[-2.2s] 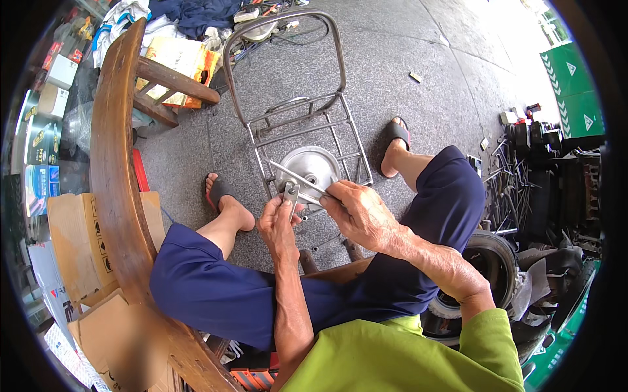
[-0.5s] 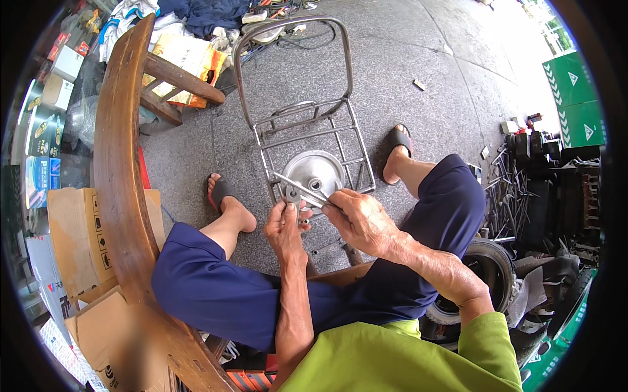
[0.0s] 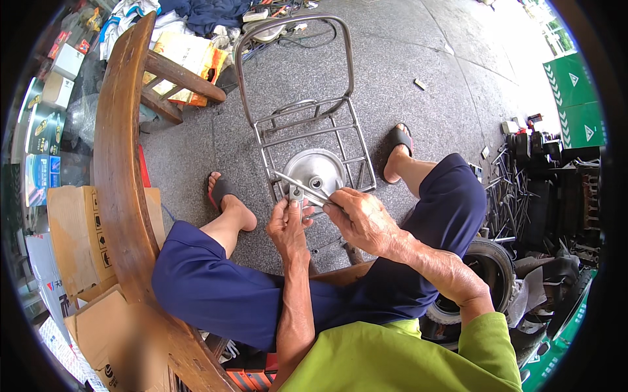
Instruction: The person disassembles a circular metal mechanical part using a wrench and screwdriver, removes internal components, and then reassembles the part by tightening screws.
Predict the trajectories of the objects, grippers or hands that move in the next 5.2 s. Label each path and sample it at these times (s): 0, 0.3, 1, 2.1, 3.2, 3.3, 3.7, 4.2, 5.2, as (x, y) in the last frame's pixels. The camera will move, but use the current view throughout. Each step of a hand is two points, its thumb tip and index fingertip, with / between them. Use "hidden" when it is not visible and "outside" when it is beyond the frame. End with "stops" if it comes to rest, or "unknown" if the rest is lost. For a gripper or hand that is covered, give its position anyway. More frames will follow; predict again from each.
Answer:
long blue-handled screwdriver: (323, 198) (322, 198) (340, 184) (341, 229) (312, 252) (309, 273) (293, 251) (310, 261) (316, 184)
left hand: (294, 200)/(295, 194) (292, 200)/(295, 195) (297, 199)/(301, 196) (297, 198)/(304, 196) (289, 220)/(290, 213) (291, 219)/(292, 212) (291, 213)/(294, 208) (292, 210)/(297, 207) (294, 202)/(301, 202)
right hand: (327, 210)/(337, 209) (328, 210)/(337, 210) (336, 198)/(343, 199) (327, 226)/(322, 214) (305, 257)/(304, 233) (296, 267)/(295, 247) (290, 252)/(285, 229) (302, 256)/(299, 233) (308, 189)/(306, 183)

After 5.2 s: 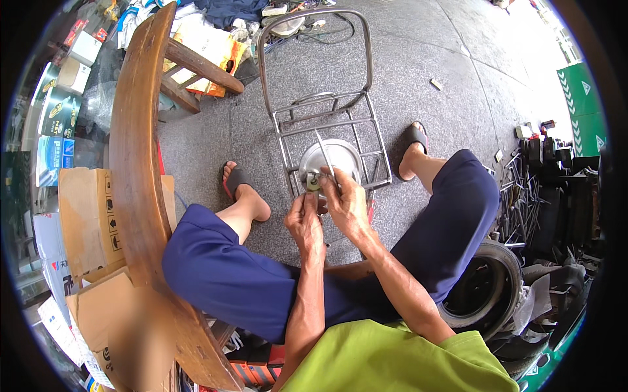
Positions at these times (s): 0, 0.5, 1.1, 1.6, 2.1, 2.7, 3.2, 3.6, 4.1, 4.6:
long blue-handled screwdriver: (333, 174) (356, 190) (339, 185) (337, 184) (335, 185) (333, 183) (364, 171) (375, 200) (339, 209) (346, 212)
flat metal brake lever arm: (311, 191) (325, 204) (311, 190) stops
left hand: (309, 192)/(316, 192) (328, 199)/(328, 201) (309, 192)/(312, 188) (309, 188)/(309, 184) (307, 186)/(310, 182) (307, 186)/(311, 181) (311, 184)/(318, 189) stops
right hand: (325, 179)/(322, 173) (342, 191)/(343, 192) (323, 185)/(320, 186) (320, 182)/(317, 186) (320, 183)/(315, 188) (319, 178)/(319, 189) (350, 166)/(339, 176) (358, 188)/(356, 173) (323, 204)/(322, 190) (334, 203)/(328, 194)

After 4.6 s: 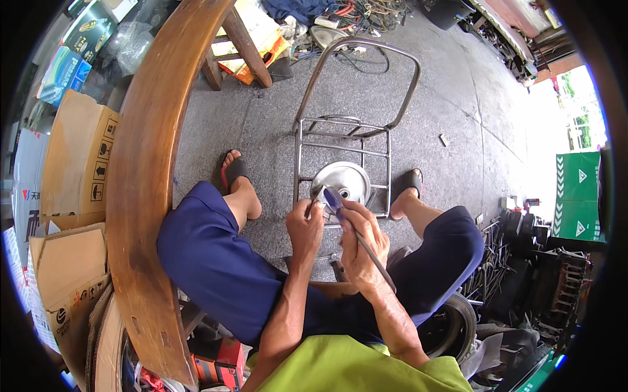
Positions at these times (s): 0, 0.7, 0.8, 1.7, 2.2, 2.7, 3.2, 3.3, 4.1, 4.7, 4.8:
long blue-handled screwdriver: (355, 233) (359, 238) (353, 235) (364, 230) (351, 232) (360, 228) (356, 205) (356, 206) (355, 209) (367, 224) (360, 229)
right hand: (346, 223)/(344, 212) (350, 228)/(351, 214) (342, 223)/(345, 210) (349, 217)/(352, 204) (340, 217)/(341, 204) (343, 213)/(346, 199) (339, 203)/(340, 190) (341, 202)/(342, 189) (337, 202)/(338, 189) (348, 211)/(351, 198) (342, 212)/(344, 198)

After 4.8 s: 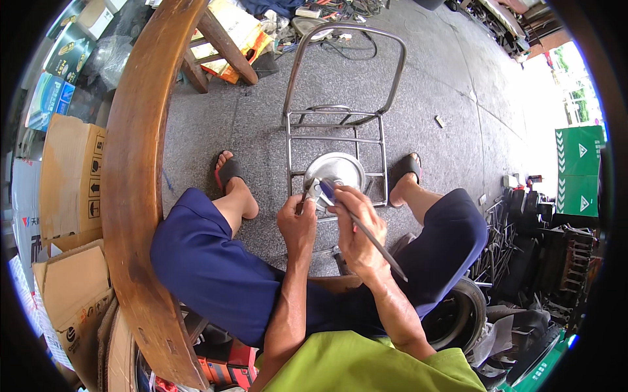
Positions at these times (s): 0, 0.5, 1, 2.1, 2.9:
long blue-handled screwdriver: (357, 222) (355, 203) (392, 224) (372, 228) (374, 226)
left hand: (310, 199)/(311, 199) (307, 197)/(311, 201) (270, 193)/(279, 196) (268, 146)/(261, 131) (254, 143)/(247, 129)
right hand: (336, 206)/(337, 192) (338, 199)/(340, 185) (383, 222)/(376, 227) (370, 233)/(372, 233) (321, 252)/(319, 250)

